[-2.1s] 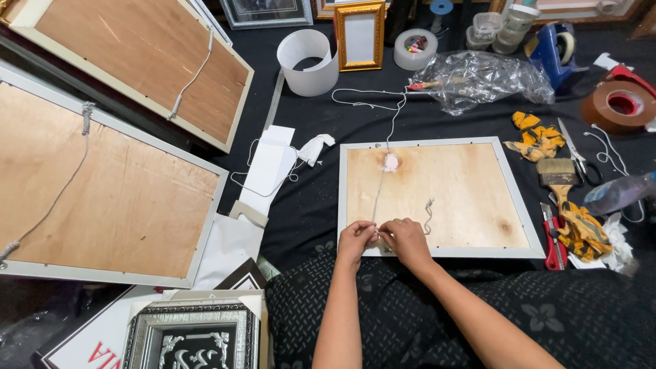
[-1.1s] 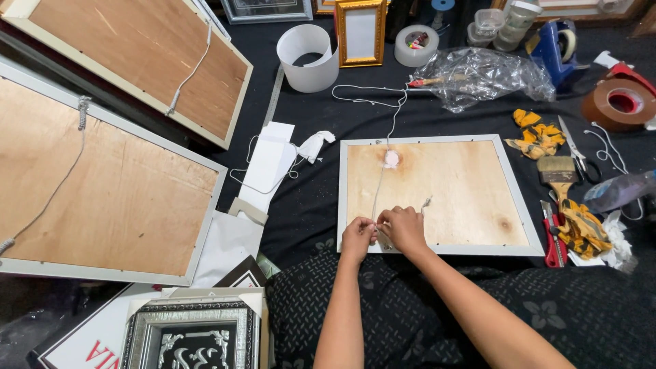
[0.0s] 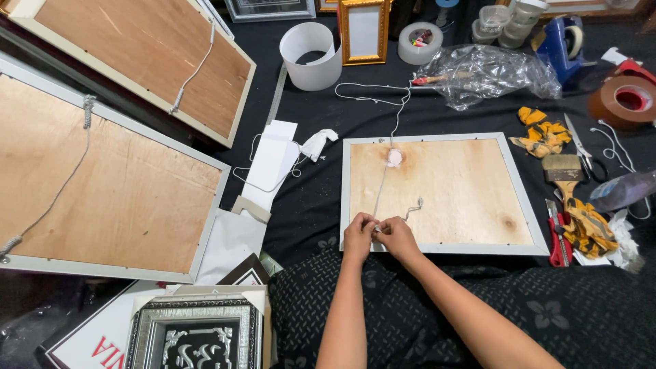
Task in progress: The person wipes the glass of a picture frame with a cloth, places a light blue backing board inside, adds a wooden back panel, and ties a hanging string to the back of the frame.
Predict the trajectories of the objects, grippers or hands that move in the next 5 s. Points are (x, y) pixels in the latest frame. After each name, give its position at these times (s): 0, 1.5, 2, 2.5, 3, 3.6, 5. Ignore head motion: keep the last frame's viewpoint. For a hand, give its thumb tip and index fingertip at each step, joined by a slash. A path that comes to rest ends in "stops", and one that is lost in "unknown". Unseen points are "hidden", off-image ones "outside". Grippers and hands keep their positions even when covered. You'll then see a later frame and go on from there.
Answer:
right hand: (371, 237)/(372, 233) (377, 229)/(380, 228) (377, 229)/(377, 228) (380, 227)/(379, 226) (381, 227)/(383, 224) (377, 239)/(374, 230) (420, 208)/(426, 201)

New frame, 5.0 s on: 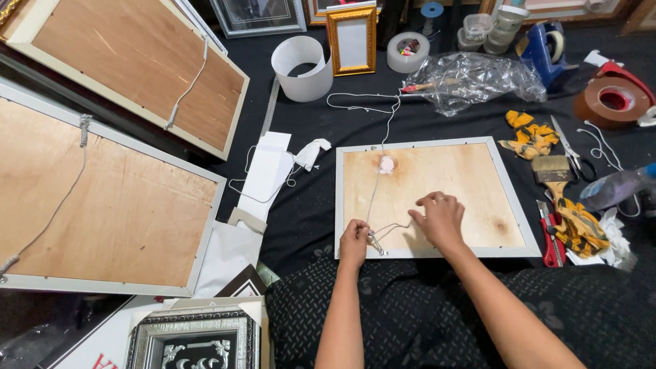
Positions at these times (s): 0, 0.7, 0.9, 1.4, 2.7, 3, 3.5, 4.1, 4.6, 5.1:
right hand: (412, 213)/(419, 206) (375, 233)/(378, 229) (373, 232)/(378, 232) (372, 233)/(371, 233) (379, 236)/(380, 242) (390, 216)/(395, 222) (375, 237)/(377, 234) (375, 236)/(377, 236) (369, 249)/(373, 242) (377, 237)/(377, 237)

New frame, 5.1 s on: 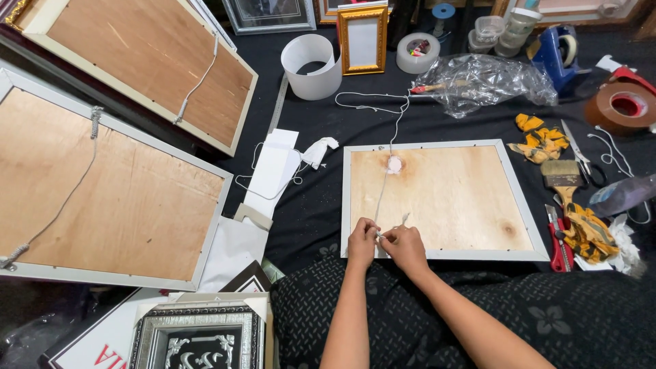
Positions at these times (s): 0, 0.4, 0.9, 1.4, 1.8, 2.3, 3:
right hand: (383, 239)/(383, 238) (385, 235)/(387, 242) (410, 219)/(416, 222) (383, 239)/(384, 235) (385, 236)/(390, 232) (383, 239)/(382, 236) (383, 240)/(385, 238)

